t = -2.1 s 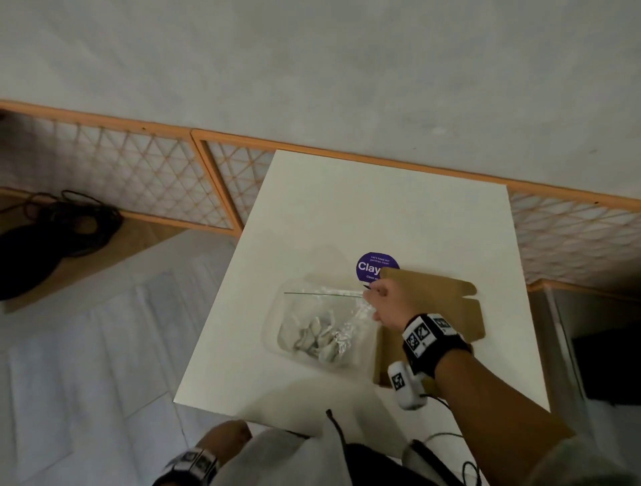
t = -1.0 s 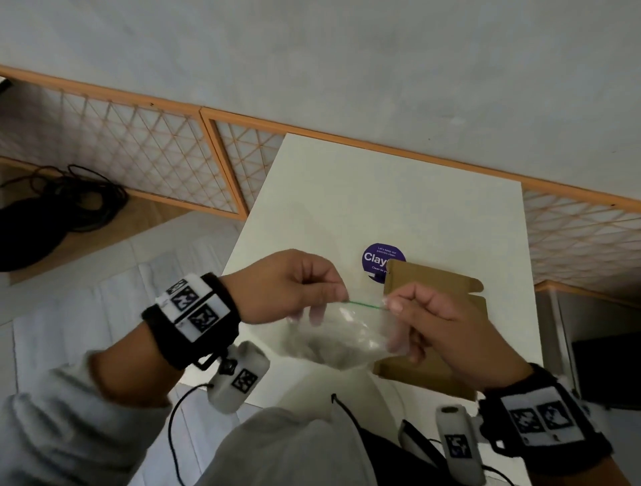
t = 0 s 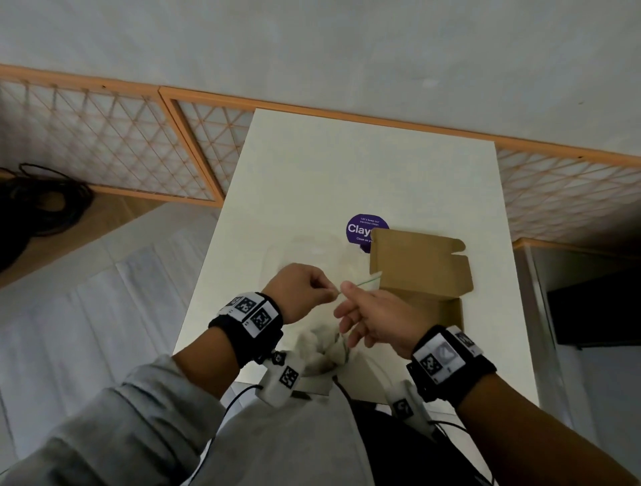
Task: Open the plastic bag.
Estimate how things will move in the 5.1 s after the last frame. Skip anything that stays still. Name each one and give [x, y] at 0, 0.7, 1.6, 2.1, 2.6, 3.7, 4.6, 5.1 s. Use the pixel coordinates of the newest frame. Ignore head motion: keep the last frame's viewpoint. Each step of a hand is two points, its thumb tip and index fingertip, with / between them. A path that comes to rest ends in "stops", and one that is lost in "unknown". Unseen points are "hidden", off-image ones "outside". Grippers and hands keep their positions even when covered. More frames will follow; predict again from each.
clear zip plastic bag: [322, 339] [334, 330] [329, 312] [330, 310] [331, 313] [326, 326] [333, 309] [332, 301]
left hand: [335, 292]/[331, 296] [337, 278]/[333, 287] [323, 290]/[295, 251] [295, 296]/[292, 304] [303, 263]/[311, 268] [302, 315]/[290, 300] [309, 299]/[323, 306] [308, 279]/[320, 274]
right hand: [343, 283]/[339, 319] [350, 290]/[344, 296] [357, 267]/[367, 282] [382, 260]/[385, 276] [358, 288]/[358, 290] [353, 314]/[355, 304] [363, 313]/[344, 303] [355, 299]/[358, 291]

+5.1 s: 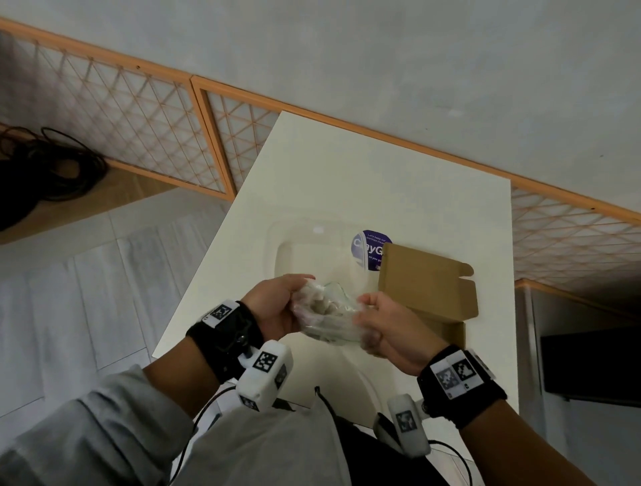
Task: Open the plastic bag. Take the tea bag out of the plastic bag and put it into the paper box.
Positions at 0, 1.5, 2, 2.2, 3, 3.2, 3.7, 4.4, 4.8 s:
clear zip plastic bag: [329, 313] [333, 299] [330, 314] [330, 315] [321, 337] [319, 334] [322, 338] [326, 329] [323, 324]
left hand: [308, 287]/[321, 284] [316, 280]/[301, 279] [303, 293]/[307, 297] [307, 294]/[312, 294] [309, 318]/[309, 330] [306, 330]/[289, 326] [297, 342]/[313, 335] [309, 325]/[314, 313] [306, 329]/[310, 304]
right hand: [353, 315]/[356, 307] [366, 291]/[364, 298] [362, 316]/[352, 314] [367, 317]/[352, 320] [350, 333]/[348, 333] [339, 341]/[329, 316] [343, 342]/[335, 328] [337, 348]/[340, 309] [341, 322]/[332, 311]

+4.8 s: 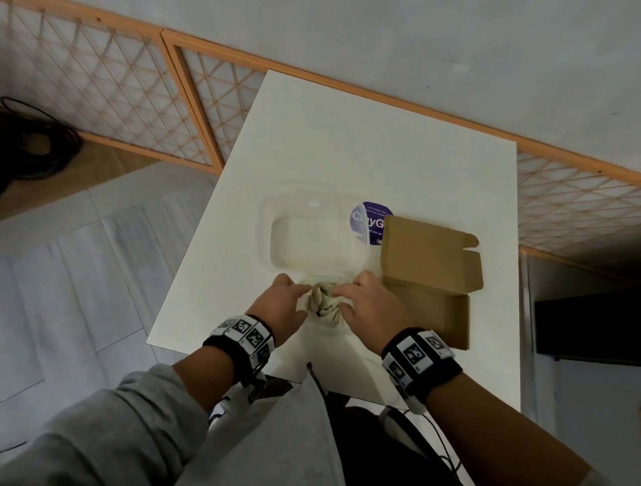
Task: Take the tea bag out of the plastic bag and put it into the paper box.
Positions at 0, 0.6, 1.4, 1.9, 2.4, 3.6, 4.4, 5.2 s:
clear zip plastic bag: [324, 304] [322, 304] [340, 321] stops
white tea bag: hidden hidden hidden [348, 295] [364, 291] [304, 298] [342, 309] [323, 300]
white tea bag: hidden hidden hidden hidden hidden [329, 297] [384, 301] [362, 301]
left hand: [306, 310]/[308, 283] [315, 318]/[315, 288] [330, 297]/[332, 299] [345, 290]/[352, 292] [371, 285]/[376, 263] [308, 278]/[309, 249] [347, 296]/[348, 299] [323, 283]/[331, 285]
right hand: [343, 302]/[332, 290] [344, 298]/[342, 303] [354, 306]/[348, 293] [359, 292]/[348, 262] [380, 279]/[375, 256] [338, 307]/[338, 307] [389, 287]/[385, 284] [372, 285]/[361, 278]

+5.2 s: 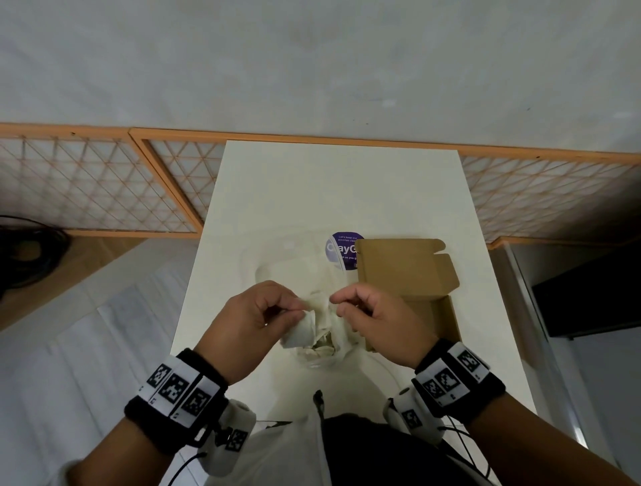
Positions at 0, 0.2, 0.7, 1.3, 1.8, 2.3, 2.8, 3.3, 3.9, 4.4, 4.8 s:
white tea bag: [299, 330] [307, 326] [317, 334] [314, 331] [323, 330] [331, 330] [339, 329] [313, 344] stops
white tea bag: [339, 323] [339, 324] [343, 317] [348, 295] [370, 322] [394, 299] [425, 306] [379, 313] [383, 304] stops
left hand: [297, 315]/[303, 314] [301, 311]/[304, 309] [317, 321]/[319, 323] [329, 331]/[330, 335] [369, 313]/[373, 314] [389, 303]/[388, 286] [340, 314]/[338, 313] [309, 341]/[308, 341] [310, 342]/[309, 342] [306, 348]/[305, 349] [306, 347]/[304, 349]
right hand: [343, 306]/[333, 303] [342, 297]/[335, 306] [349, 308]/[351, 312] [363, 288]/[365, 292] [380, 310]/[385, 316] [390, 316]/[388, 311] [432, 309]/[431, 311] [385, 311]/[387, 319] [397, 305]/[400, 308] [385, 302]/[384, 311] [383, 303]/[386, 308]

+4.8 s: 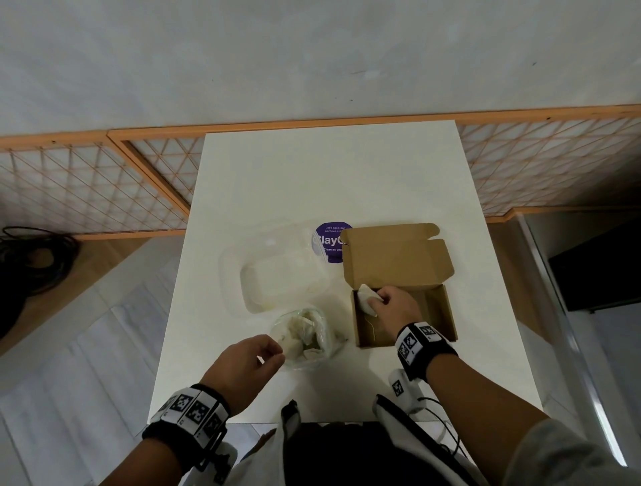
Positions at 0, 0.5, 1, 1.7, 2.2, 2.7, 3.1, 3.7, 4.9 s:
white tea bag: [290, 347] [292, 346] [288, 346] [288, 346] [299, 331] [299, 337] [297, 344] [272, 306] [292, 340]
white tea bag: hidden hidden hidden hidden [306, 338] [306, 334] [312, 306] [276, 301] [313, 317]
left hand: [283, 354]/[281, 355] [283, 352]/[282, 355] [274, 343]/[272, 339] [286, 344]/[277, 327] [299, 330]/[296, 335] [303, 339]/[299, 331] [303, 329]/[306, 332] [266, 294]/[264, 300] [286, 321]/[287, 327]
right hand: [371, 297]/[375, 302] [370, 291]/[378, 292] [341, 319]/[341, 322] [304, 327]/[309, 333] [305, 316]/[307, 325] [308, 306]/[309, 316] [324, 271]/[325, 287] [296, 328]/[296, 324] [325, 299]/[324, 307]

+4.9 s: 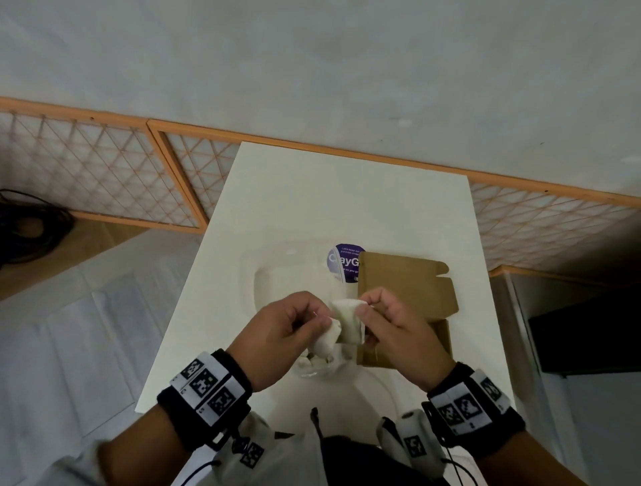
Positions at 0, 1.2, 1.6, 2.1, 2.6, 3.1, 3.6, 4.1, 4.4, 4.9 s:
white tea bag: [325, 339] [308, 339] [306, 341] [306, 339] [305, 339] [305, 338] [300, 347] [293, 343] [295, 339] [303, 338]
white tea bag: [350, 320] [401, 329] [376, 324] [375, 322] [379, 319] [373, 322] [378, 317] stops
left hand: [324, 320]/[326, 325] [306, 343]/[302, 344] [306, 349]/[303, 350] [306, 347]/[303, 349] [305, 346]/[301, 348] [302, 346]/[300, 347] [295, 343]/[294, 335] [294, 346]/[291, 326] [309, 348]/[301, 317] [302, 330]/[307, 334]
right hand: [361, 306]/[357, 314] [404, 328]/[400, 325] [375, 322]/[377, 325] [380, 318]/[385, 317] [387, 324]/[398, 317] [379, 316]/[381, 318] [317, 336]/[312, 333] [316, 329]/[318, 333] [327, 326]/[329, 332] [331, 326]/[338, 335]

